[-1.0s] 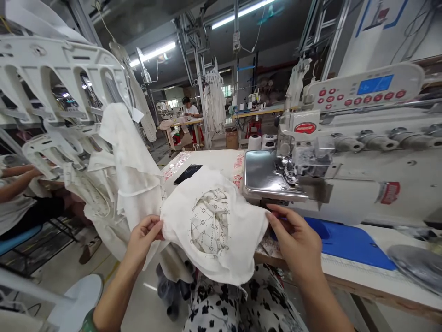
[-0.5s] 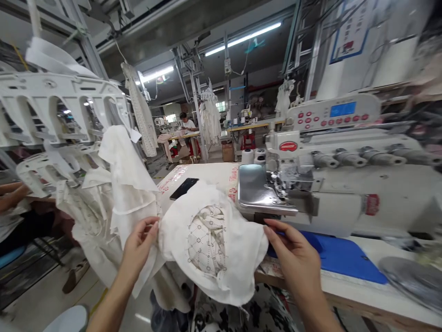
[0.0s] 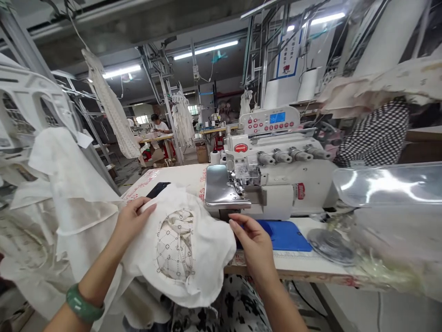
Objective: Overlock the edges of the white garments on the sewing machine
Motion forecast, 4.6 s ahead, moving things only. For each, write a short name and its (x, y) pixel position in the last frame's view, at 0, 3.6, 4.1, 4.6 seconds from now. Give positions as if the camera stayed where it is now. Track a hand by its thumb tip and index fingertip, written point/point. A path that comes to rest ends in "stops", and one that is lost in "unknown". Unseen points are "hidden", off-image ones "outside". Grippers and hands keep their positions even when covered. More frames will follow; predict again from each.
white garment with patterned inside: hidden (13, 258) (81, 172) (67, 167)
left hand: (156, 205)/(154, 206) (6, 176)/(10, 177) outside unknown

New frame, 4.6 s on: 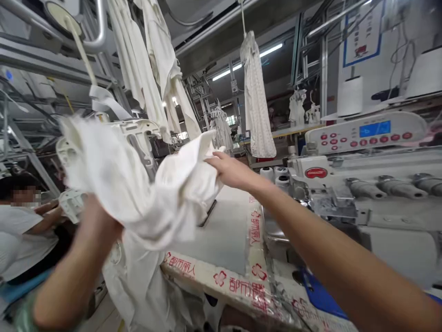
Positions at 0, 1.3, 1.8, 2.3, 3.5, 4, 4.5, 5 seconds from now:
white garment with patterned inside: (148, 189) (209, 253) (214, 252) (221, 242) (225, 259) (218, 255) (197, 216) (231, 269)
right hand: (217, 175)/(204, 164) (228, 168)/(227, 171) (219, 313)/(215, 313) (260, 233)/(264, 243) (321, 297)/(311, 289) (292, 284)/(284, 280) (245, 195)/(244, 201) (295, 274)/(287, 256)

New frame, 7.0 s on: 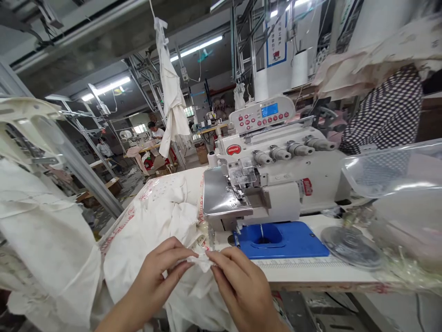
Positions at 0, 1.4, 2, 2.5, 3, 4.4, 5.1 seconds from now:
white garment with patterned inside: (162, 249) (203, 214) (198, 202) (197, 219) (207, 217) (206, 224) (200, 226)
left hand: (187, 264)/(197, 264) (232, 199)/(243, 197) (226, 202)/(239, 197) (205, 221)/(199, 212) (187, 183)/(184, 192) (193, 201)/(189, 194) (189, 201)/(189, 206)
right hand: (219, 267)/(207, 260) (248, 224)/(244, 201) unknown

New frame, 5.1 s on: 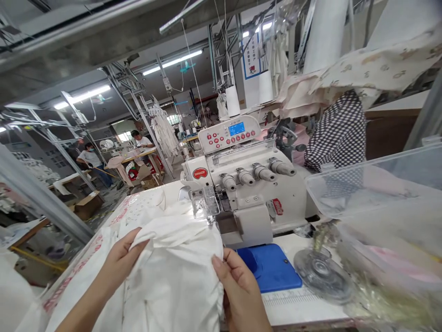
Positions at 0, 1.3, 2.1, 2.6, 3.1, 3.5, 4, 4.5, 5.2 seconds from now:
white garment with patterned inside: (159, 272) (166, 261) (168, 256) (170, 257) (170, 258) (170, 260) (168, 260) (168, 253) (165, 256)
left hand: (151, 237)/(154, 240) (143, 237)/(143, 234) (170, 261)/(172, 264) (160, 253)/(156, 260) (167, 249)/(161, 253) (169, 239)/(170, 236) (164, 222)/(165, 219) (169, 250)/(162, 238) (145, 221)/(143, 227)
right hand: (212, 255)/(208, 255) (213, 256)/(207, 260) (214, 252)/(210, 261) (213, 253)/(213, 262) (217, 250)/(213, 263) (215, 249)/(211, 257) (217, 256)/(214, 264) (217, 249)/(214, 261) (211, 244)/(207, 253)

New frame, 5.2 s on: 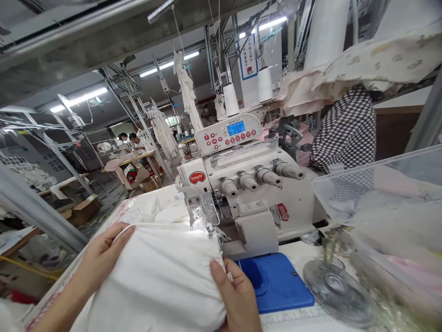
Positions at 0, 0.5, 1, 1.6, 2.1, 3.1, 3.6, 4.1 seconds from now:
white garment with patterned inside: (159, 272) (147, 262) (151, 267) (149, 273) (158, 273) (170, 270) (175, 270) (179, 280)
left hand: (137, 231)/(136, 237) (125, 227)/(128, 219) (135, 221)/(138, 223) (122, 216)/(122, 211) (138, 232)/(140, 230) (145, 266)/(148, 269) (152, 264)/(152, 267) (157, 248)/(164, 251)

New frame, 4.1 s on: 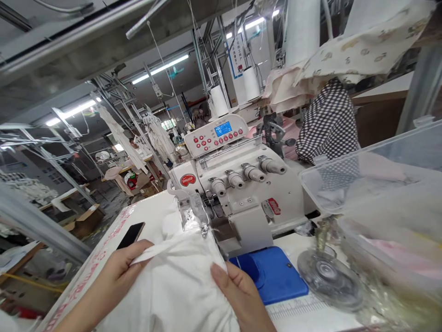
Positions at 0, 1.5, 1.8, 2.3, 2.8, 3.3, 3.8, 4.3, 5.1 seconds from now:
white garment with patterned inside: (176, 281) (174, 282) (170, 279) (174, 270) (176, 272) (175, 277) (173, 270) (172, 273) (169, 274)
left hand: (154, 253)/(162, 255) (131, 258)/(135, 255) (132, 238)/(135, 239) (146, 223)/(149, 215) (158, 213)/(160, 215) (164, 241)/(164, 251) (164, 269)/(167, 254) (161, 224)/(163, 220) (144, 247)/(142, 258)
right hand: (213, 262)/(200, 270) (201, 269)/(191, 264) (201, 269)/(194, 277) (205, 261)/(200, 269) (205, 266)/(203, 272) (203, 268)/(200, 267) (206, 272)/(204, 279) (205, 261)/(202, 267) (203, 266)/(203, 275)

